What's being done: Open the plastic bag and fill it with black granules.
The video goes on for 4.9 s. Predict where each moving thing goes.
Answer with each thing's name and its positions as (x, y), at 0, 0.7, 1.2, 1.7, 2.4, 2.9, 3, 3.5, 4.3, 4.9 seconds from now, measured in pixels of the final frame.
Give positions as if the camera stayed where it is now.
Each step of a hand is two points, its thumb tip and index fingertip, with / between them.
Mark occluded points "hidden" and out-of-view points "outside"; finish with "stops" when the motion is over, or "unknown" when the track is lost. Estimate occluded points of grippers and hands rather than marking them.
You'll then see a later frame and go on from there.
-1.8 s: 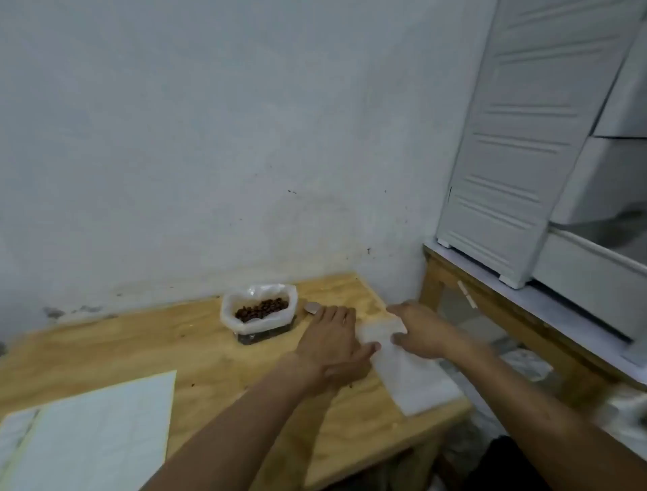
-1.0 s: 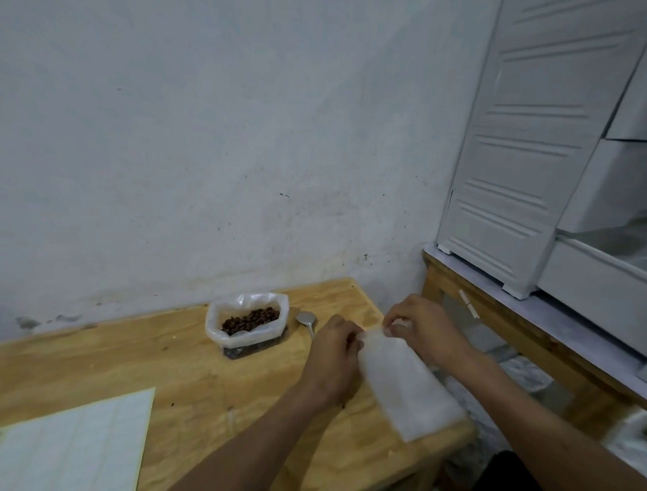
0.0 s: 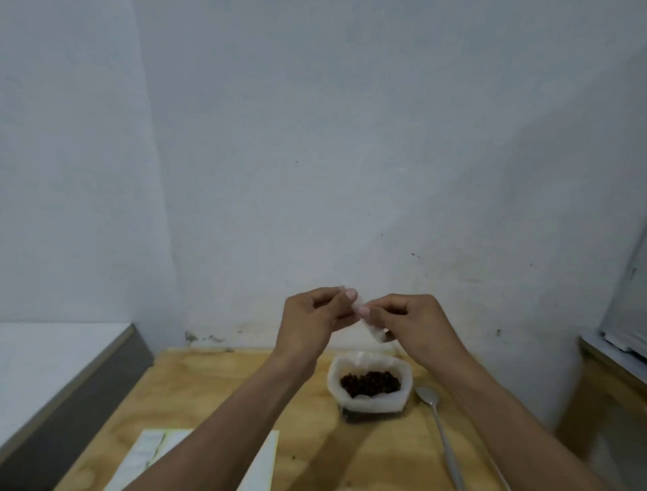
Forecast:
translucent zip plastic bag: (364, 322) (364, 330) (359, 339) (339, 333) (355, 345) (364, 354) (362, 355) (328, 355) (313, 362) (307, 371)
metal spoon: (443, 433) (443, 433) (443, 433) (443, 433) (443, 433) (446, 440) (452, 439) (415, 357) (400, 380) (383, 341)
left hand: (353, 293)/(354, 298) (346, 327)/(354, 332) (356, 315)/(353, 305) (360, 373)/(346, 296) (380, 370)/(356, 320) (389, 373)/(362, 327) (386, 373)/(359, 328) (352, 367)/(324, 326) (340, 384)/(314, 332) (339, 382)/(318, 334)
right hand: (362, 306)/(360, 312) (381, 311)/(374, 319) (372, 327)/(354, 326) (364, 335)/(361, 332) (379, 338)/(371, 339) (432, 419)/(453, 420) (440, 423)/(454, 424) (430, 352)/(453, 373) (415, 367)/(418, 383) (401, 323)/(405, 341)

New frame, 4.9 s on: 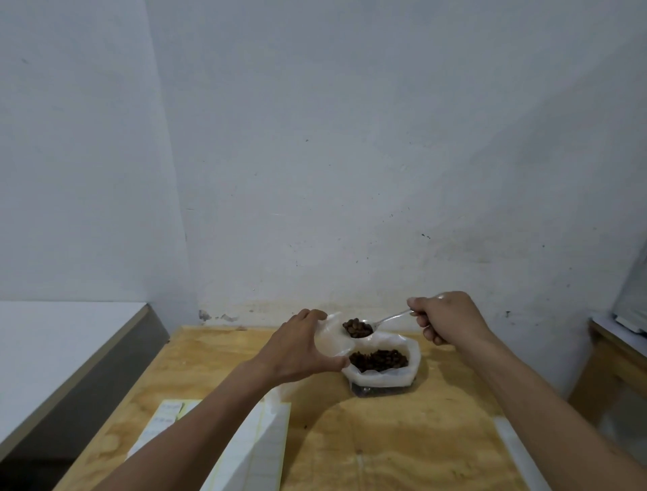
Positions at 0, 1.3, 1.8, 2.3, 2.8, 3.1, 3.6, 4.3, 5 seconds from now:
translucent zip plastic bag: (318, 346) (320, 346) (317, 353) (324, 350) (315, 348) (319, 349) (306, 358) (329, 331) (309, 350)
metal spoon: (394, 316) (412, 327) (382, 298) (408, 346) (408, 338) (388, 312) (402, 300) (408, 357) (408, 357)
left hand: (350, 357)/(328, 312) (347, 356)/(326, 311) (350, 355)/(329, 312) (353, 363)/(332, 315) (345, 360)/(324, 312) (350, 360)/(329, 313) (350, 334)/(320, 313) (346, 270)/(313, 283) (315, 286)/(319, 292)
right hand: (411, 301)/(415, 319) (430, 315)/(432, 328) (393, 276)/(402, 301) (418, 326)/(431, 352) (425, 326)/(426, 338) (402, 295)/(403, 315) (418, 276)/(423, 303) (328, 345)/(333, 329) (323, 292)/(327, 298)

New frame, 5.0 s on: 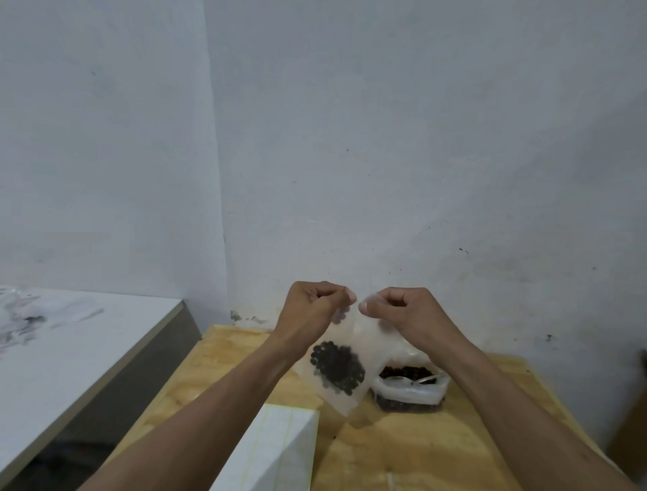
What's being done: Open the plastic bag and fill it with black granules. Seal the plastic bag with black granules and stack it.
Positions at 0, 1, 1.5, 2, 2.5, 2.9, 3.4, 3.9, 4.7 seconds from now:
translucent zip plastic bag: (342, 359) (324, 345) (276, 355) (252, 354) (248, 356) stops
translucent zip plastic bag: hidden hidden hidden hidden hidden outside outside outside (575, 375)
left hand: (351, 296)/(355, 302) (308, 318)/(297, 327) (275, 356)/(257, 341) (238, 351)/(232, 337) (230, 348)/(235, 340) (320, 323)/(323, 314) (569, 464)/(527, 432) outside/(539, 453) (501, 321)/(515, 320)
right hand: (360, 303)/(363, 309) (333, 339)/(333, 352) (289, 350)/(304, 358) (246, 357)/(262, 347) (251, 348)/(271, 332) (363, 312)/(375, 301) (592, 462)/(639, 490) outside (555, 299)/(553, 346)

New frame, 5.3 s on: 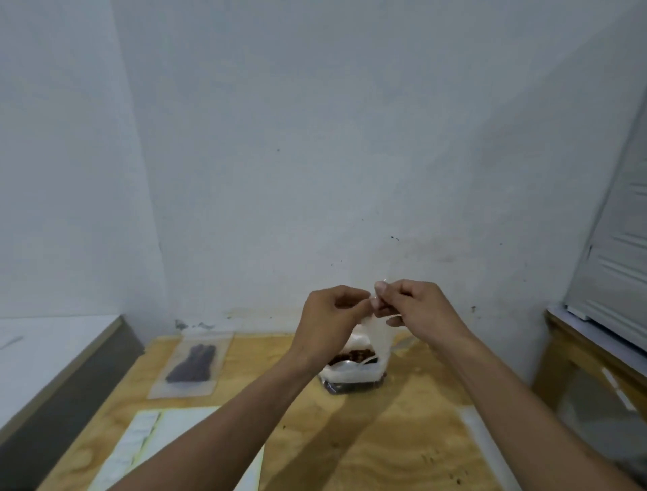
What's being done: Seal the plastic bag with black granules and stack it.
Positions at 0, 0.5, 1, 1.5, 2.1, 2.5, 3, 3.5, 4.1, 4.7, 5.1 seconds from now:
translucent zip plastic bag: (374, 326) (339, 331) (337, 317) (329, 320) (324, 329) (294, 346) (292, 355) (303, 351) (286, 346) (268, 350) (310, 361)
metal spoon: (376, 357) (376, 357) (376, 357) (376, 357) (376, 357) (375, 358) (388, 329) (385, 347) (367, 303) (376, 298) (394, 342)
left hand: (376, 298)/(373, 299) (328, 310)/(338, 321) (338, 295)/(344, 298) (348, 345)/(336, 292) (348, 353)/(336, 299) (329, 347)/(304, 303) (323, 362)/(298, 319) (335, 361)/(310, 319) (326, 339)/(304, 312) (309, 337)/(287, 313) (354, 348)/(334, 331)
right hand: (379, 283)/(376, 302) (350, 303)/(357, 312) (349, 292)/(349, 298) (360, 308)/(350, 310) (329, 330)/(330, 328) (380, 345)/(405, 355) (398, 310)/(408, 323) (405, 340)/(402, 350) (384, 291)/(383, 304) (392, 282)/(393, 298) (412, 329)/(419, 345)

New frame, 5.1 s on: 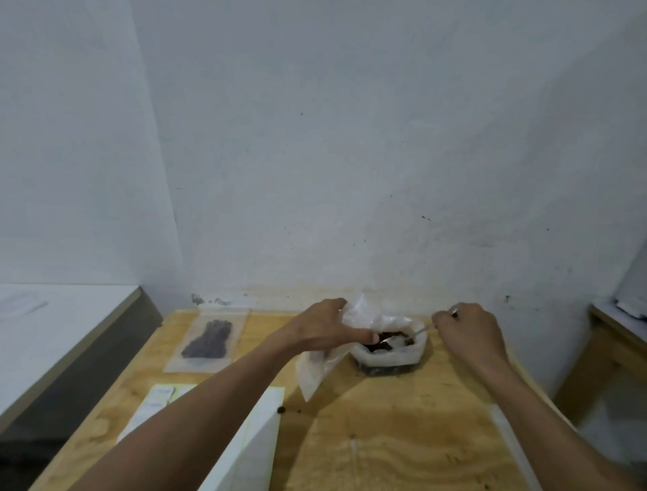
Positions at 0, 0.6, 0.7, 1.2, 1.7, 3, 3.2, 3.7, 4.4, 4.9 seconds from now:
translucent zip plastic bag: (330, 348) (312, 331) (312, 331) (291, 334) (316, 341) (322, 341) (317, 339) (332, 318) (322, 330) (310, 347)
metal spoon: (420, 331) (414, 298) (405, 294) (374, 284) (433, 311) (390, 290) (407, 279) (419, 307) (436, 344) (436, 344)
left hand: (377, 336)/(355, 315) (350, 330)/(332, 290) (352, 330)/(332, 290) (327, 325)/(307, 298) (356, 328)/(333, 313) (362, 340)/(339, 293) (360, 326)/(336, 288) (361, 273)/(322, 274) (313, 275)/(312, 279) (307, 286)/(309, 290)
right hand: (441, 319)/(449, 337) (440, 291)/(436, 302) (431, 284)/(427, 296) (394, 269)/(393, 285) (453, 290)/(455, 309) (410, 272)/(411, 293) (428, 259)/(427, 279) (424, 318)/(459, 291) (342, 296)/(351, 281) (320, 289)/(323, 293)

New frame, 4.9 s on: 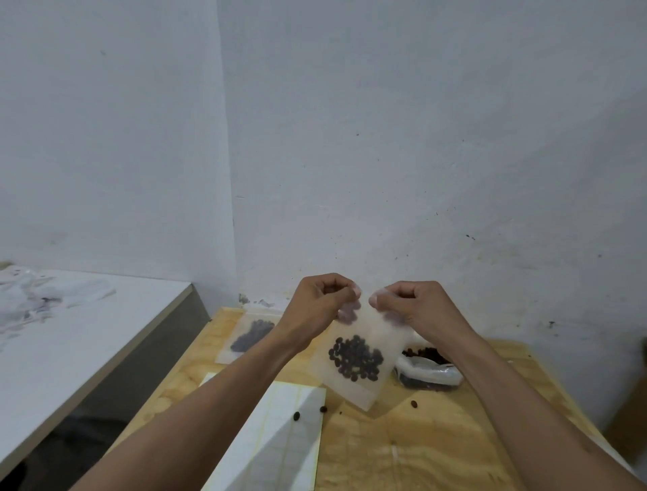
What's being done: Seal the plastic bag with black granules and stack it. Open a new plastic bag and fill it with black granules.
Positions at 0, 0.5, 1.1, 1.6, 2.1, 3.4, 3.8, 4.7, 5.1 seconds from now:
translucent zip plastic bag: (358, 350) (348, 355) (348, 359) (320, 352) (269, 322) (258, 336) stops
translucent zip plastic bag: (602, 449) (602, 449) (602, 449) (602, 449) (602, 449) (602, 449) outside outside (502, 316)
left hand: (356, 293)/(358, 297) (346, 294)/(344, 302) (336, 298)/(337, 306) (307, 291)/(309, 300) (254, 318)/(248, 320) (529, 404)/(503, 379) outside/(544, 426) (509, 302)/(517, 307) (442, 283)/(439, 280)
right hand: (371, 297)/(373, 301) (357, 300)/(359, 309) (377, 311)/(380, 326) (353, 297)/(357, 326) (286, 320)/(294, 333) (560, 405)/(582, 419) (599, 488)/(633, 459) (595, 291)/(628, 289) (470, 266)/(459, 281)

